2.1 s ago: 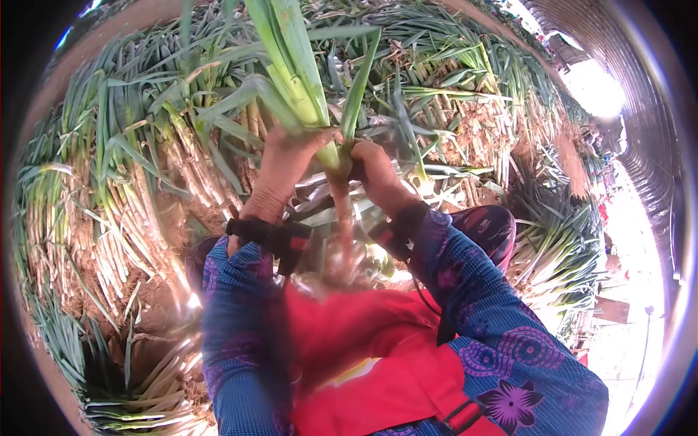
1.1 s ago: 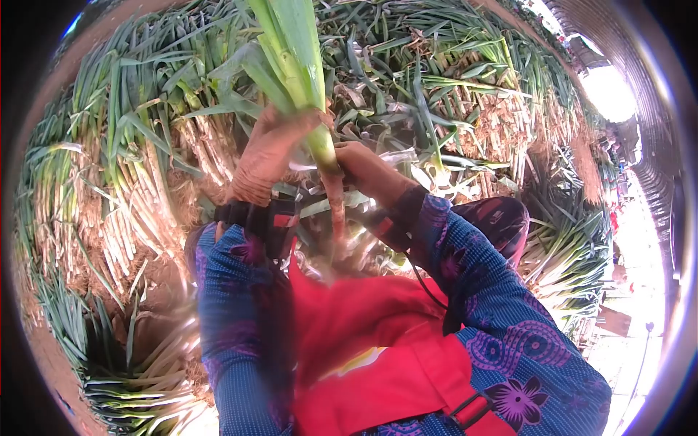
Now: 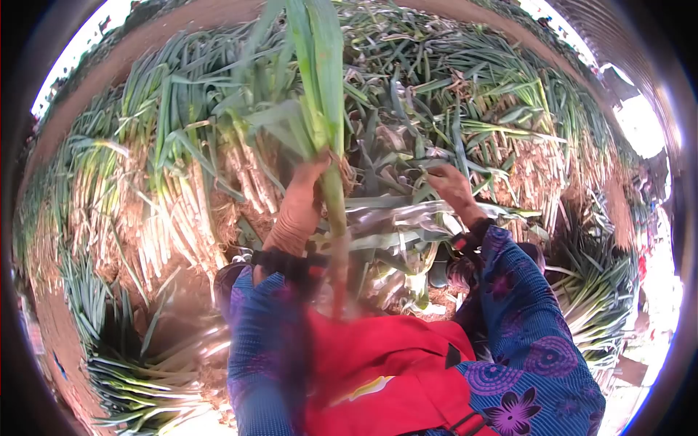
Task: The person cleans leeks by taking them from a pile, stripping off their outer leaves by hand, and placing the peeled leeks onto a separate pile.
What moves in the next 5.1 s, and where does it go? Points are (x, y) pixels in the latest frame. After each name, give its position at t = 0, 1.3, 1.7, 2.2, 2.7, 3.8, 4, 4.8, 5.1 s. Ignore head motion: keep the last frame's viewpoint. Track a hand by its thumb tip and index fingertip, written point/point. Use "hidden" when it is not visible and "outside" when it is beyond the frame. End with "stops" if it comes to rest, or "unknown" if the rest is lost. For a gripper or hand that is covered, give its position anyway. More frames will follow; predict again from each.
large leek with long white stalk: (330, 174) (470, 174) (497, 179) (516, 186) (519, 196) (544, 218) (540, 206) (524, 203) (521, 207)
left hand: (320, 161)/(328, 157) (461, 185)/(462, 172) (478, 181)/(483, 167) (499, 199)/(498, 206) (481, 197)/(482, 206) (286, 202)/(289, 203) (369, 168)/(372, 169) (498, 239)/(491, 226) (495, 236)/(489, 228)
right hand: (429, 180)/(431, 169) (483, 144)/(467, 143) (526, 147)/(510, 140) (553, 158)/(525, 144) (569, 171)/(552, 162) (596, 189)/(583, 178) (584, 176)/(567, 162) (557, 161)/(544, 156) (558, 165)/(545, 162)

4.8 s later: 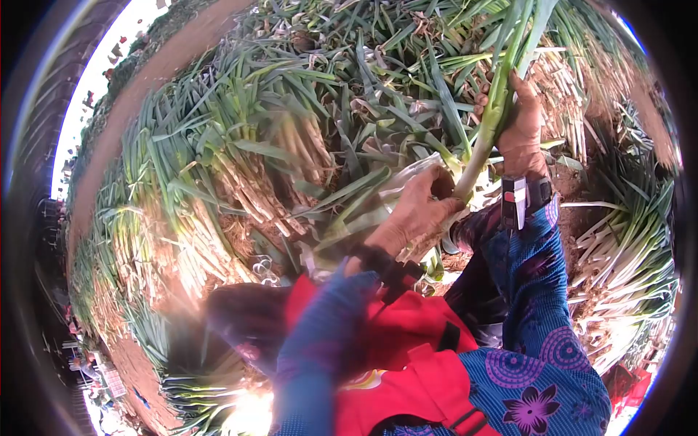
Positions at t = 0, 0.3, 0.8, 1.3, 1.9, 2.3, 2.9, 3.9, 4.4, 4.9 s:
large leek with long white stalk: (483, 147) (477, 156) (465, 155) (443, 166) (454, 171) (455, 158) (456, 148) (441, 157) (451, 159) (468, 154)
left hand: (459, 204)/(448, 188) (452, 201)/(443, 192) (416, 195)/(408, 190) (278, 214)/(276, 213) (173, 251)/(180, 251) (354, 223)/(341, 186) (422, 187)/(415, 176) (259, 221)/(262, 217) (198, 257)/(199, 261) (276, 172)/(275, 165)
right hand: (515, 73)/(494, 73) (516, 77)/(496, 81) (504, 84)/(491, 90) (507, 91)/(499, 97) (563, 107)/(552, 107) (537, 98)/(531, 100) (511, 82)/(499, 84) (521, 83)/(514, 86) (548, 89)/(535, 91) (551, 78)/(523, 72)

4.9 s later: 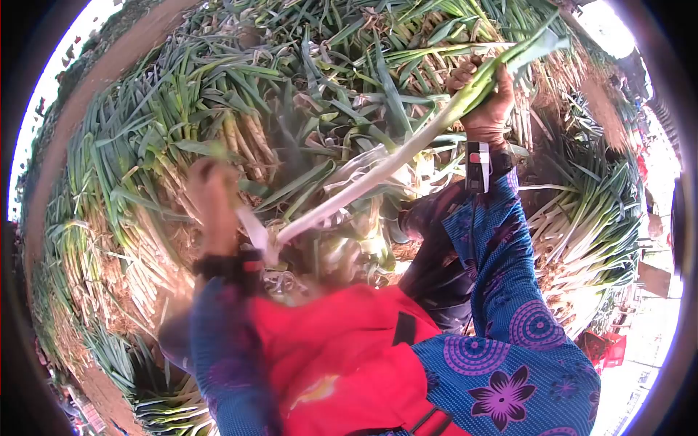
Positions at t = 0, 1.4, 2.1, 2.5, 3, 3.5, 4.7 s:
large leek with long white stalk: (420, 141) (424, 155) (406, 159) (402, 159) (407, 144) (405, 144) (403, 135)
left hand: (221, 167)/(220, 161) (285, 194)/(291, 199) (305, 214)/(305, 221) (251, 226)/(251, 232) (254, 248)/(247, 230) (254, 210)/(251, 201) (295, 186)/(293, 178)
right hand: (507, 67)/(479, 61) (522, 75)/(487, 64) (503, 66)/(466, 60) (523, 74)/(492, 65) (534, 88)/(511, 75) (528, 90)/(507, 79) (504, 89)/(490, 87)

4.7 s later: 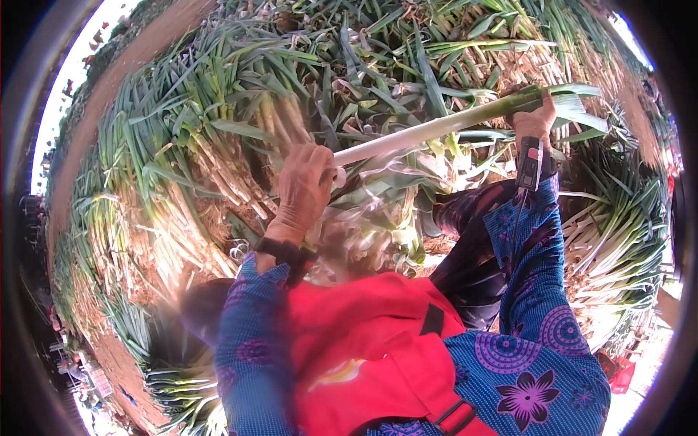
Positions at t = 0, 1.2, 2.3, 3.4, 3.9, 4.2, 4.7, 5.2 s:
large leek with long white stalk: (442, 126) (439, 156) (444, 160) (430, 151) (428, 149) (424, 147) (421, 129) (420, 121)
left hand: (330, 170)/(329, 161) (317, 215)/(317, 197) (291, 208)/(297, 200) (311, 223)/(301, 212) (308, 219)/(298, 211) (303, 215)/(297, 206) (285, 218)/(283, 214) (318, 190)/(306, 159)
right hand: (544, 89)/(530, 85) (564, 75)/(535, 63) (577, 85)/(552, 70) (546, 75)/(528, 69) (537, 78)/(518, 77) (535, 82)/(513, 80) (529, 87)/(508, 90) (517, 73)/(495, 72)

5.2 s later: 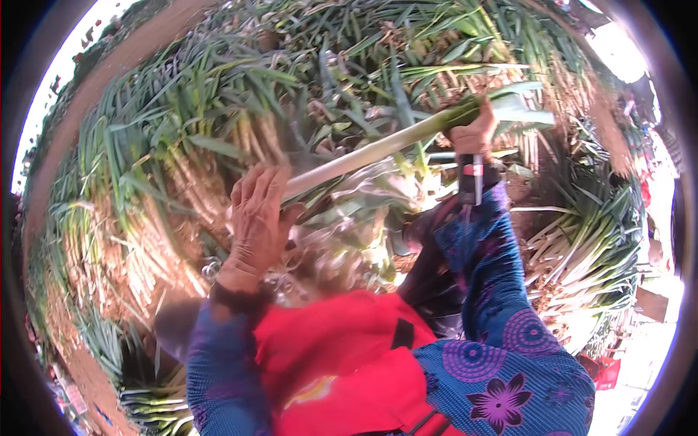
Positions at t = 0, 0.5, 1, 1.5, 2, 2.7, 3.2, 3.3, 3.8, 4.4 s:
large leek with long white stalk: (393, 143) (361, 140) (308, 207) (207, 262) (126, 429) hidden hidden hidden hidden hidden
leek with fanned green leaves: hidden hidden hidden hidden hidden hidden (179, 168) (179, 168) (179, 168) (168, 159)
left hand: (296, 206)/(286, 175) (304, 236)/(305, 250) (280, 295)/(282, 292) (236, 356)/(220, 347) (173, 435)/(177, 427) (126, 367)/(125, 360) (137, 216)/(137, 212) (137, 211)/(138, 207) (120, 219)/(123, 212) (125, 216)/(128, 211)
right hand: (486, 96)/(466, 96) (377, 104)/(351, 116) (324, 140)/(312, 154) (203, 145)/(195, 163) outside/(104, 430) (246, 234)/(238, 232) (284, 241)/(283, 245) (274, 229)/(274, 232) (209, 209)/(210, 206) (191, 201)/(193, 214)

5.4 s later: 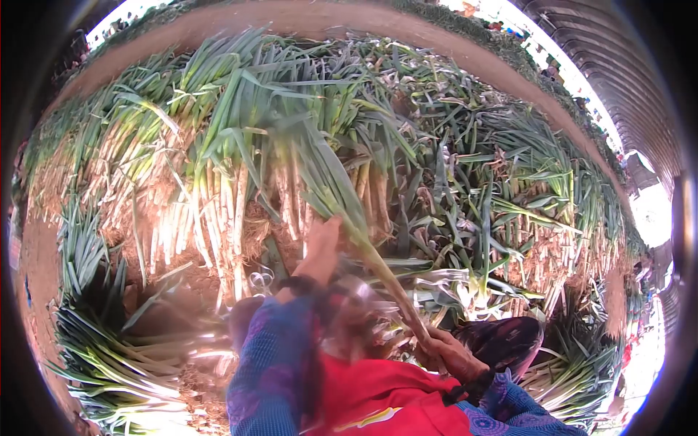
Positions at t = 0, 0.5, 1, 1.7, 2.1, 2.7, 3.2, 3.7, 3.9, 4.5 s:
leek with fanned green leaves: (358, 238) (381, 239) (414, 255) (390, 231) (336, 205) (308, 212) (421, 257) (467, 263) (483, 261) (509, 265)
left hand: (338, 214)/(342, 218) (374, 215)/(373, 214) (421, 243)/(420, 236) (411, 228)/(411, 213) (333, 187)/(341, 183) (321, 197)/(323, 187) (441, 254)/(443, 249) (481, 271)/(482, 265) (496, 266)/(499, 257) (516, 270)/(518, 258)
right hand: (425, 338)/(412, 336) (425, 328)/(413, 316) (430, 265)/(420, 260) (435, 260)/(425, 256) (474, 285)/(473, 284) (535, 297)/(534, 298) (492, 261)/(480, 248) (514, 252)/(499, 244) (528, 254)/(515, 246) (554, 269)/(546, 257)

